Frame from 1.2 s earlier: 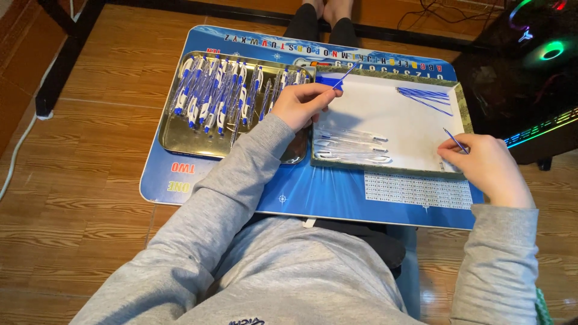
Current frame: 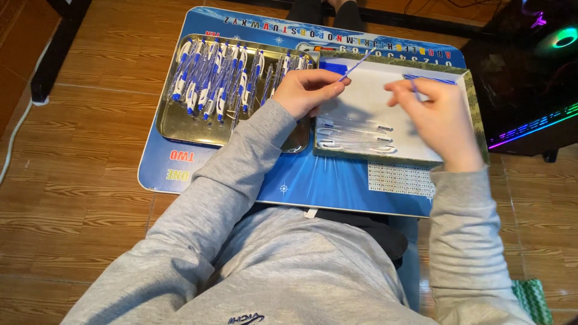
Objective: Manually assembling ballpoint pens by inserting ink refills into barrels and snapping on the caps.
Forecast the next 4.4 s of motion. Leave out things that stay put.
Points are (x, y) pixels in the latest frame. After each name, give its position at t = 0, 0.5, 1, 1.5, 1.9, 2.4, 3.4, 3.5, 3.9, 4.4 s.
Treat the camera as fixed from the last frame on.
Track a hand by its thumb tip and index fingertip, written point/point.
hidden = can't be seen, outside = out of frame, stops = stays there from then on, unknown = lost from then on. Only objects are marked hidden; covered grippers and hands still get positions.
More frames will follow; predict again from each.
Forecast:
thin blue ink refill: (355, 67) (450, 66) (439, 102) (424, 106) (422, 100) (419, 92) hidden hidden hidden hidden
thin blue ink refill: (415, 89) (462, 75) (445, 98) (441, 97) (441, 91) (441, 87) (437, 93) (438, 93) (452, 92) (441, 91)
left hand: (343, 85)/(348, 82) (341, 83)/(350, 87) (338, 79)/(349, 86) (338, 80)/(349, 87) (338, 81)/(349, 87) (338, 80)/(348, 88) (339, 82)/(348, 92) (340, 80)/(348, 92) (313, 73)/(308, 75) (296, 87)/(293, 78)
right hand: (398, 91)/(390, 107) (443, 70)/(438, 69) (434, 105)/(437, 102) (432, 103)/(437, 108) (427, 99)/(435, 93) (427, 91)/(437, 97) (429, 98)/(436, 84) (429, 98)/(437, 84) (446, 92)/(443, 91) (432, 89)/(432, 92)

